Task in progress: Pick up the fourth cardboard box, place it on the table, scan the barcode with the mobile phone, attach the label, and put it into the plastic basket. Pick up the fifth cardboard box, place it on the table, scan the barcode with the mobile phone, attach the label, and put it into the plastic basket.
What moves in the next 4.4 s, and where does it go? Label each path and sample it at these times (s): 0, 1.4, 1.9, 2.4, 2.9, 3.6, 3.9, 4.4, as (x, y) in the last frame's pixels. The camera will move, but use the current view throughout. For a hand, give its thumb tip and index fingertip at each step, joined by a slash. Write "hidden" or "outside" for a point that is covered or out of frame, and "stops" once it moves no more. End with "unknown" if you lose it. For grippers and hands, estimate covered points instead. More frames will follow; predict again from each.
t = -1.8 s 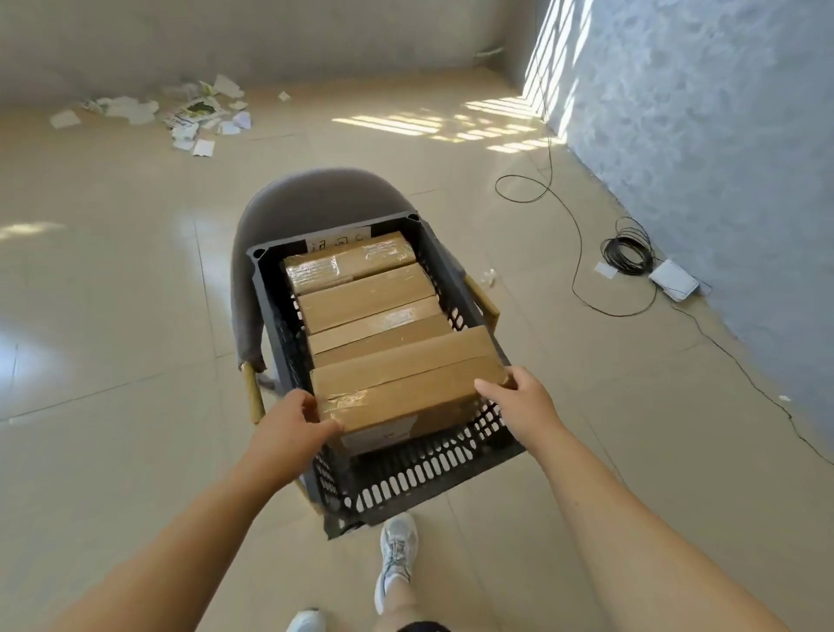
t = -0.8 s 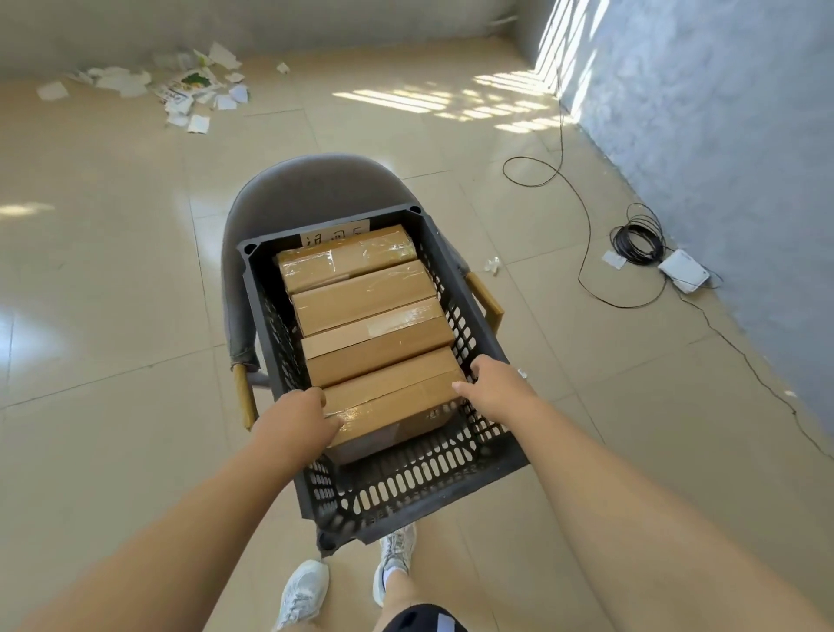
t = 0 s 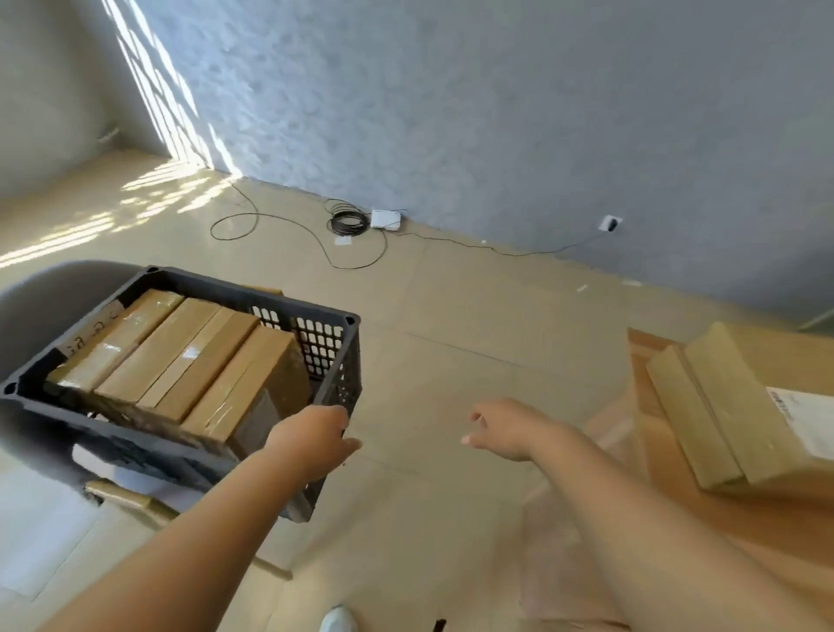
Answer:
cardboard box with large corner shipping label: (775, 404) outside outside outside outside outside outside outside
left hand: (362, 433)/(346, 425) (809, 453)/(735, 430) outside outside outside outside outside outside
right hand: (461, 438)/(471, 416) outside outside outside outside outside outside outside

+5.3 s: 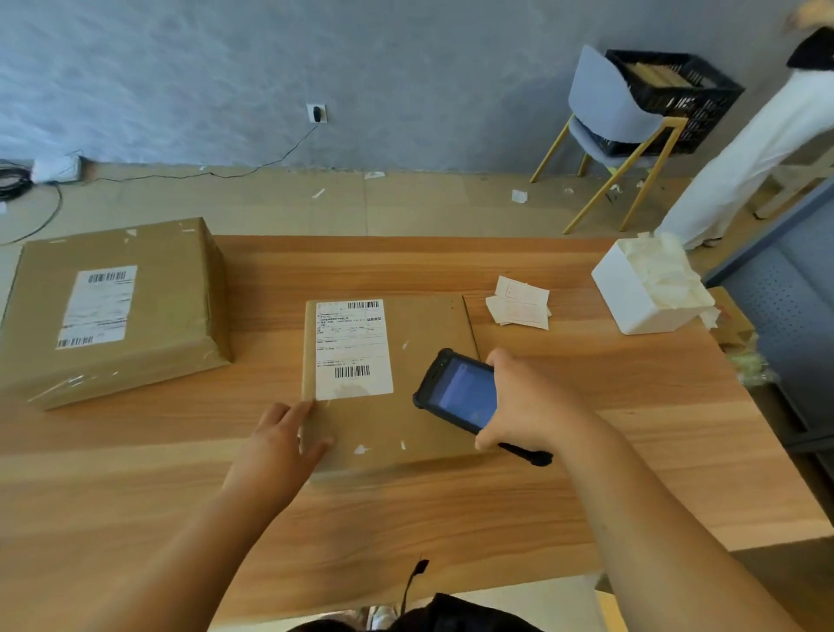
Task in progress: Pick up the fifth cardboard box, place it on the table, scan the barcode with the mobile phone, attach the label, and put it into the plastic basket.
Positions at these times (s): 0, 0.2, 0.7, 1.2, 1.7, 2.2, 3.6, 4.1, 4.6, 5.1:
black mobile phone scanner: (476, 401) (463, 411) (461, 419) (563, 436) (581, 424) (587, 415) stops
white sticker label with red print: hidden hidden hidden (524, 301) (524, 301) (524, 301) (483, 366) (460, 399) (453, 406) (448, 407)
left hand: (331, 436)/(311, 398) (330, 434)/(310, 396) (330, 433)/(310, 394) (390, 421)/(387, 390) (468, 396)/(458, 368) (468, 361)/(453, 325) (475, 345)/(474, 343) (420, 370)/(427, 372) (389, 379)/(400, 385) (392, 386)/(399, 391)
right hand: (478, 446)/(490, 382) (471, 456)/(476, 394) (467, 459)/(480, 403) (531, 446)/(580, 430) (552, 434)/(602, 415) (536, 339)/(564, 337) (509, 345)/(503, 339) (455, 349)/(458, 347) (430, 360)/(435, 358) (417, 363)/(422, 359)

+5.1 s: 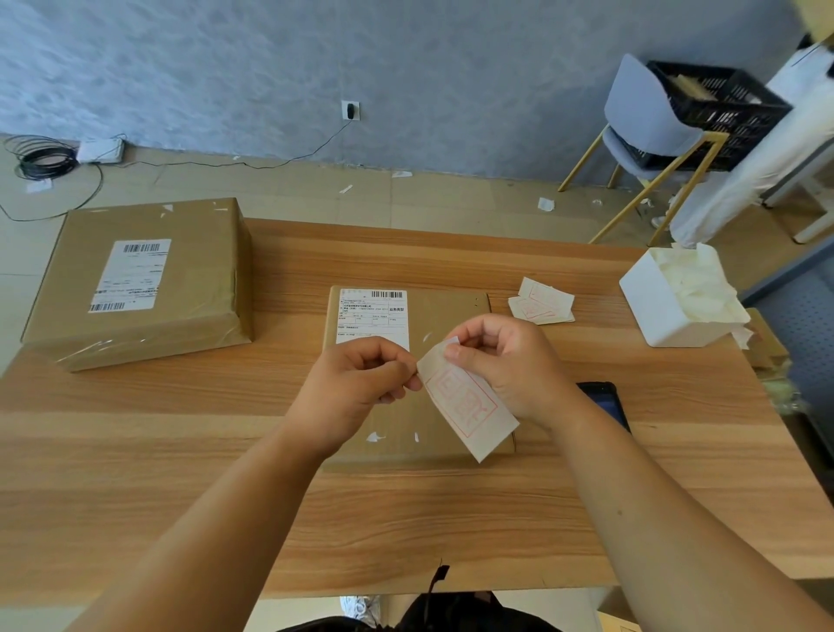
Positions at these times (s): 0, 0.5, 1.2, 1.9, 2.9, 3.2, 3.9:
white sticker label with red print: (467, 399) (447, 378) (426, 360) (643, 346) (775, 362) (772, 358) (641, 346)
pale label backing paper: hidden hidden (436, 329) (494, 316) (695, 283) stops
left hand: (414, 368)/(421, 374) (401, 359)/(409, 365) (408, 333)/(418, 340) (494, 294)/(492, 285) (711, 259)/(712, 262) (710, 254)/(704, 253) (602, 336)/(602, 343)
right hand: (440, 350)/(445, 345) (441, 332)/(458, 317) (458, 324)/(450, 334) (697, 341)/(685, 346) (806, 350)/(811, 361) (800, 345)/(804, 354) (676, 338)/(670, 350)

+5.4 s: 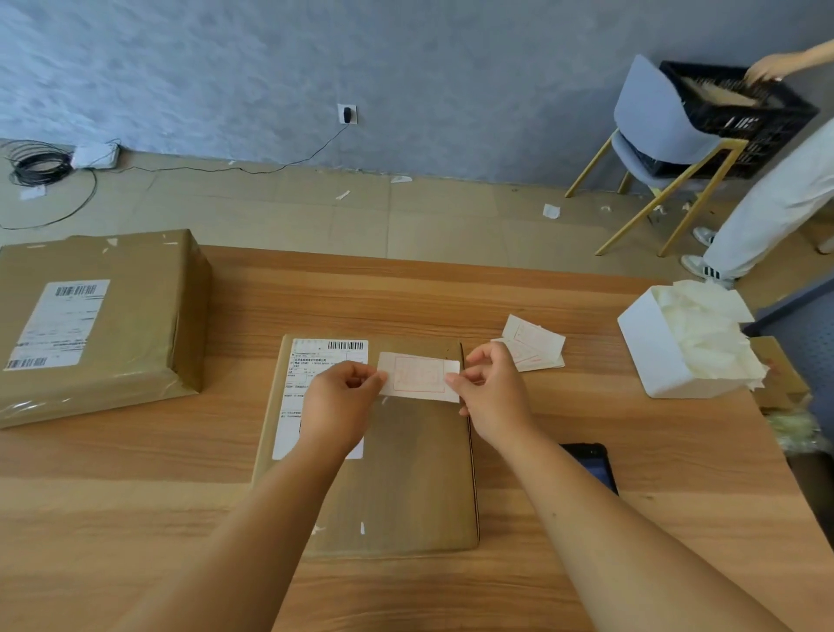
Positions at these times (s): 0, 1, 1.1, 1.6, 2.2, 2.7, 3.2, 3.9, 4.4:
cardboard box with large corner shipping label: (371, 443) (371, 443) (371, 443) (371, 443) (366, 455) (344, 419) outside hidden outside
white sticker label with red print: (418, 378) (415, 363) (414, 363) (416, 364) (417, 370) (409, 312) outside outside outside
left hand: (381, 371)/(381, 379) (382, 357)/(388, 345) (384, 358)/(388, 341) (364, 362)/(364, 342) (295, 390)/(282, 401) (190, 376)/(200, 367) outside unknown
right hand: (449, 370)/(464, 362) (454, 364)/(446, 357) (439, 360)/(437, 345) (461, 361)/(461, 341) (449, 379)/(467, 369) (459, 321)/(465, 276) (50, 409)/outside outside outside

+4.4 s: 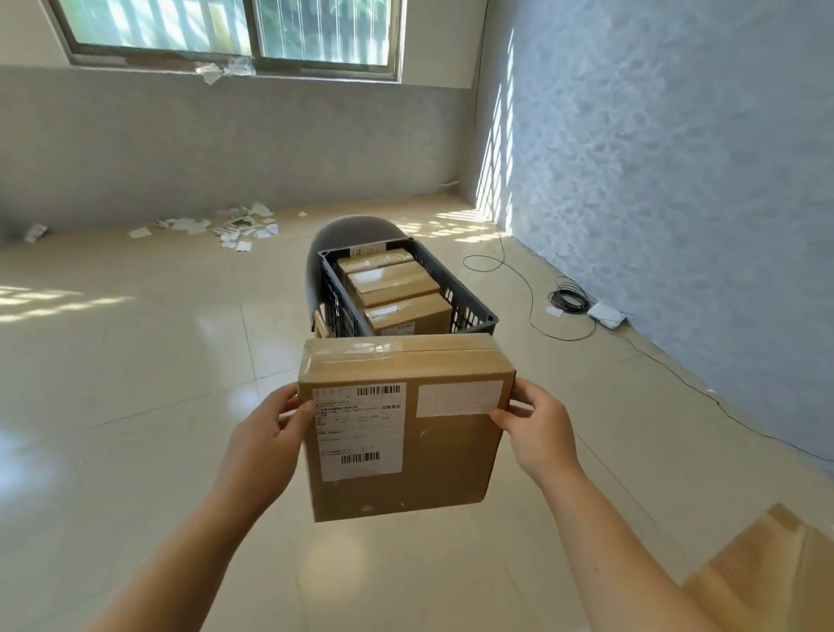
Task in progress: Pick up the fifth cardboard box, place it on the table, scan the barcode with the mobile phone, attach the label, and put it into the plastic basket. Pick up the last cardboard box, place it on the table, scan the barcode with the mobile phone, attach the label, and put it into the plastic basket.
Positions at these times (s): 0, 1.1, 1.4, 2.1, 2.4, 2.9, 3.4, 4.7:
cardboard box with large corner shipping label: (404, 427) (419, 267) (430, 288) (434, 333) (435, 316) (428, 325) (428, 325) hidden
cardboard box with small central shipping label: (775, 580) (775, 580) (775, 580) (775, 580) (775, 580) (775, 580) (775, 580) outside
white sticker label with red print: (459, 399) (447, 250) (457, 283) hidden hidden hidden hidden hidden
left hand: (311, 401)/(316, 383) (379, 255)/(373, 259) (393, 280)/(385, 287) (405, 336)/(396, 336) (405, 311)/(396, 312) (420, 300)/(420, 295) (499, 421)/(501, 413) outside
right hand: (490, 407)/(495, 378) (464, 248)/(460, 242) (470, 261)/(470, 276) (463, 322)/(470, 324) (463, 295)/(467, 295) (488, 312)/(501, 309) (574, 500)/(603, 504) outside

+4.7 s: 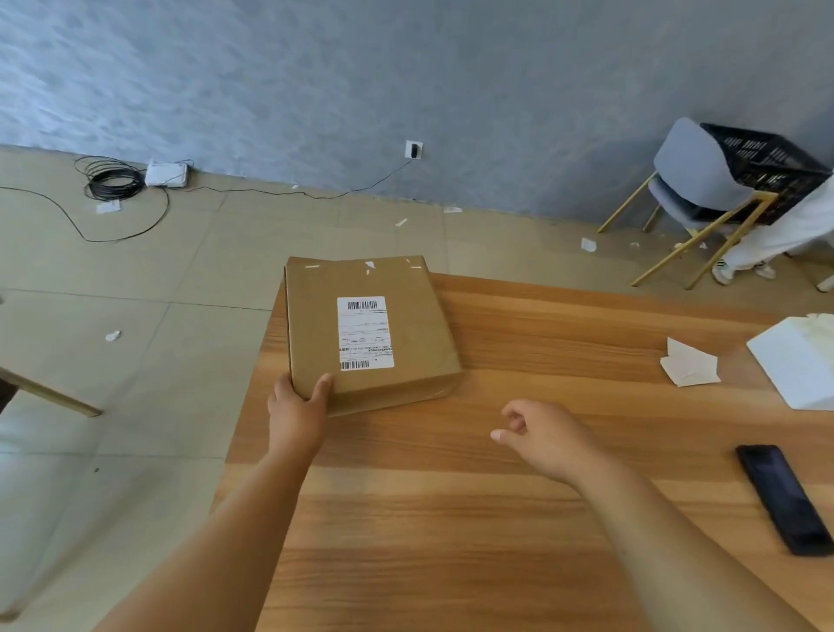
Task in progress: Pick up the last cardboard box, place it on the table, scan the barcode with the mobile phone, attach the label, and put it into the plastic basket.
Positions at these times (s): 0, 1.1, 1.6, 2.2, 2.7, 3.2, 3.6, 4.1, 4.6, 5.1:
cardboard box with small central shipping label: (370, 332) (505, 420) (541, 442) (580, 446) stops
black mobile phone scanner: (786, 499) (786, 499) (786, 499) (786, 499) (780, 494) (769, 483) (755, 486) (757, 516) (759, 506) (773, 513)
left hand: (328, 373)/(301, 374) (456, 406)/(436, 367) (508, 439)/(476, 384) (606, 436)/(597, 419) (663, 466)/(644, 427) (649, 470)/(636, 441) (568, 495)/(536, 457) (563, 495)/(526, 450) (569, 492)/(556, 465) (652, 458)/(635, 424)
right hand: (489, 427)/(498, 408) (564, 410)/(593, 381) (611, 468)/(624, 450) (715, 463)/(715, 466) (746, 501)/(801, 473) (745, 505)/(769, 468) (766, 533)/(759, 469) (774, 559)/(757, 493) (752, 543)/(766, 492) (748, 517)/(779, 503)

